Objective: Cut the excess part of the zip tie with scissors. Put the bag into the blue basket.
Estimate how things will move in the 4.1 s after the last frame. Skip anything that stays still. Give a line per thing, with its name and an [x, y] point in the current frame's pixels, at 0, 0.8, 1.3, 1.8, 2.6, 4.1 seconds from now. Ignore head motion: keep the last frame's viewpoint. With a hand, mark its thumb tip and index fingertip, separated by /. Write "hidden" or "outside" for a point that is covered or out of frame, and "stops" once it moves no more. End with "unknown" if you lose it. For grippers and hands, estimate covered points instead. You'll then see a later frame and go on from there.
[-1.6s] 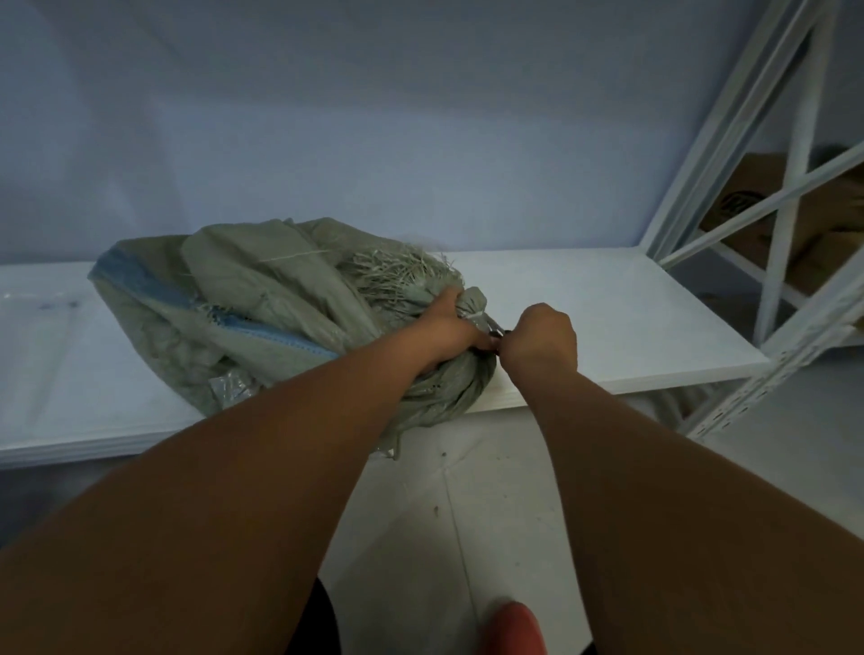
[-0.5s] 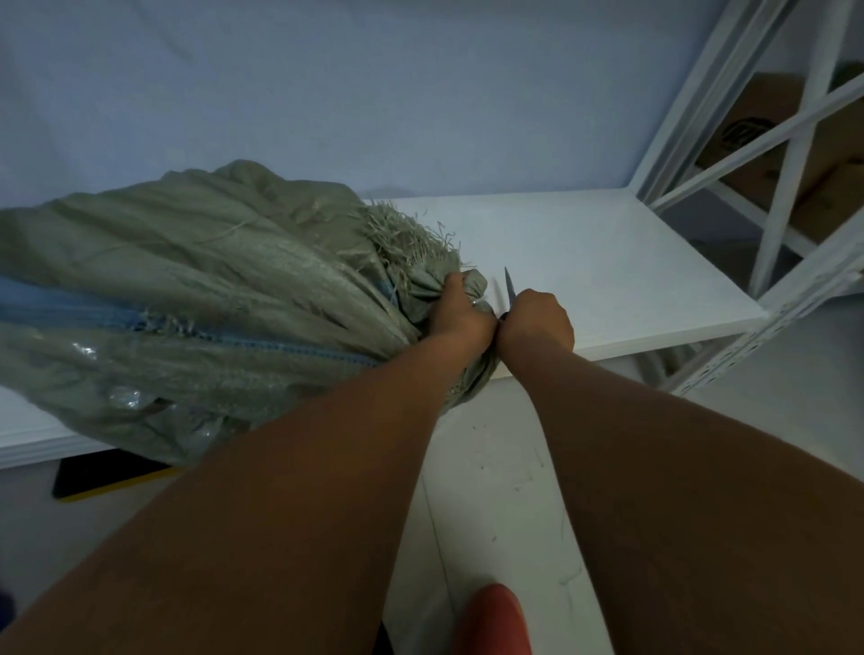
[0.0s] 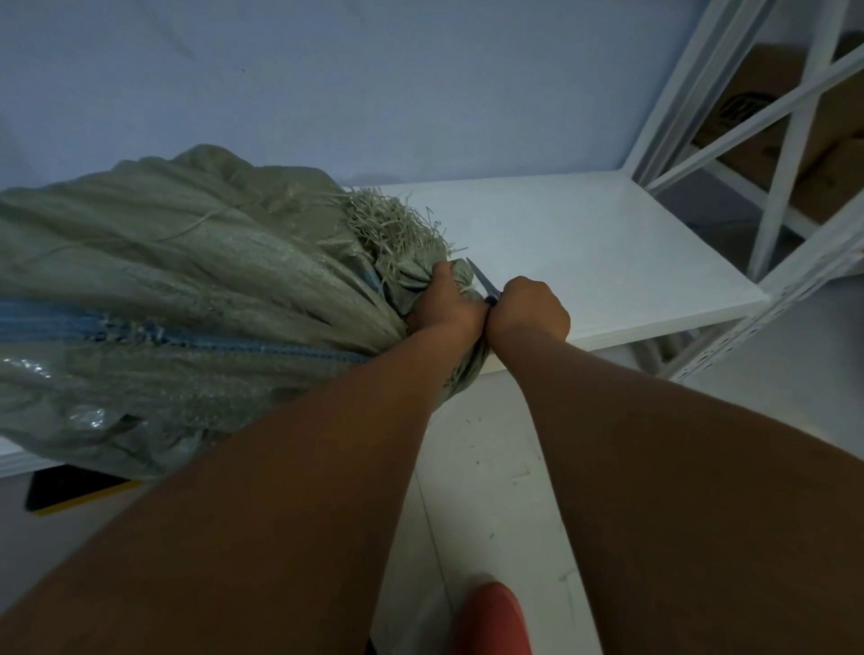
green woven sack: [209, 308] [170, 303] [151, 322] [130, 356] outside outside
left hand: [484, 296]/[460, 275] [456, 271]/[423, 235] [356, 228]/[319, 169] [93, 171]/[77, 111] outside unknown
right hand: [506, 304]/[504, 304] [484, 284]/[483, 281] [398, 258]/[390, 275] [76, 266]/[109, 275] outside unknown

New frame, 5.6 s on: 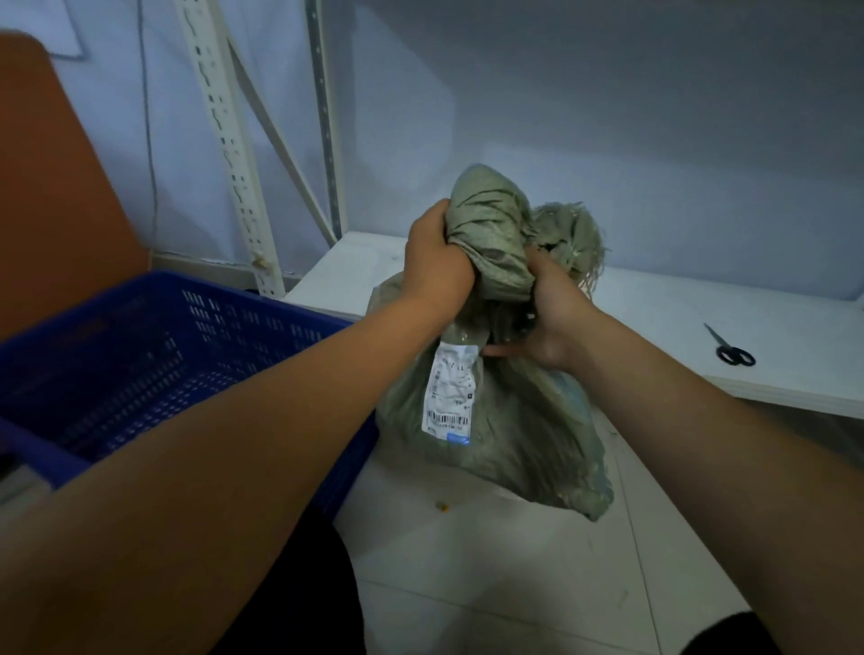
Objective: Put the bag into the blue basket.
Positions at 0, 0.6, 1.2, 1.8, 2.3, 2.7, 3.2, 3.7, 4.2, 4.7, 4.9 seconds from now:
green woven sack: [489, 378] [330, 302] [163, 333] [190, 412] [222, 413] [206, 394] [200, 414] [210, 425] [219, 426] stops
left hand: [472, 229]/[481, 225] [301, 136]/[306, 122] [92, 207]/[121, 214] [176, 384]/[183, 346] [235, 372]/[245, 363] [193, 350]/[181, 335] [155, 395]/[136, 358] [214, 402]/[198, 312] [198, 429]/[199, 366] [195, 474]/[172, 413] [212, 433]/[178, 415]
right hand: [513, 244]/[478, 269] [359, 173]/[321, 171] [186, 236]/[159, 238] [177, 336]/[187, 337] [239, 355]/[241, 369] [233, 332]/[231, 317] [253, 365]/[249, 355] [221, 306]/[218, 322] [241, 368]/[266, 362] [244, 387]/[270, 374] [237, 396]/[261, 370]

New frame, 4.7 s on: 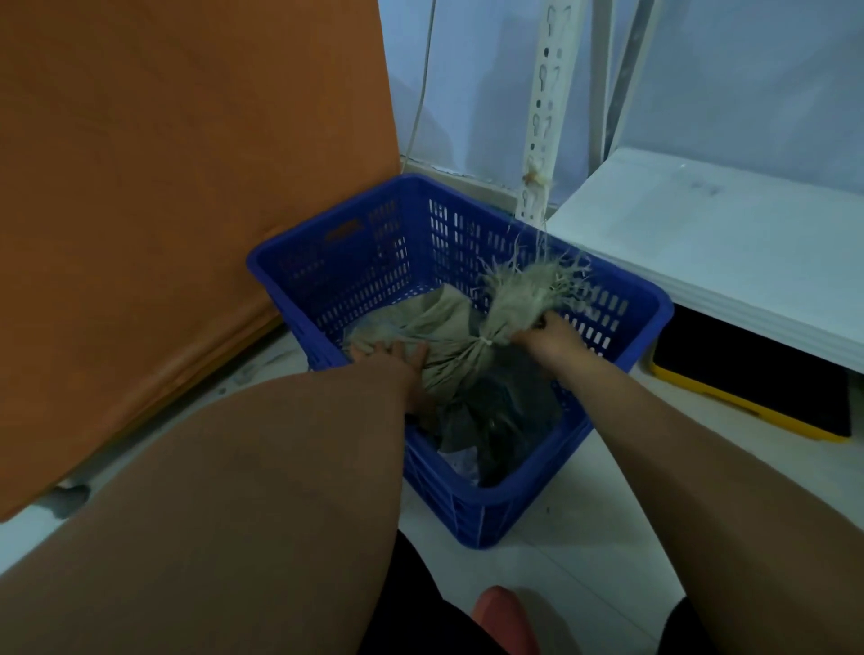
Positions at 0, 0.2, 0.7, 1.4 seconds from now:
left hand: [444, 415]/[425, 338] [470, 379]/[428, 342] [447, 398]/[430, 330] [447, 411]/[438, 344]
right hand: [500, 332]/[521, 319] [491, 339]/[513, 312] [498, 350]/[494, 321] [479, 389]/[466, 355]

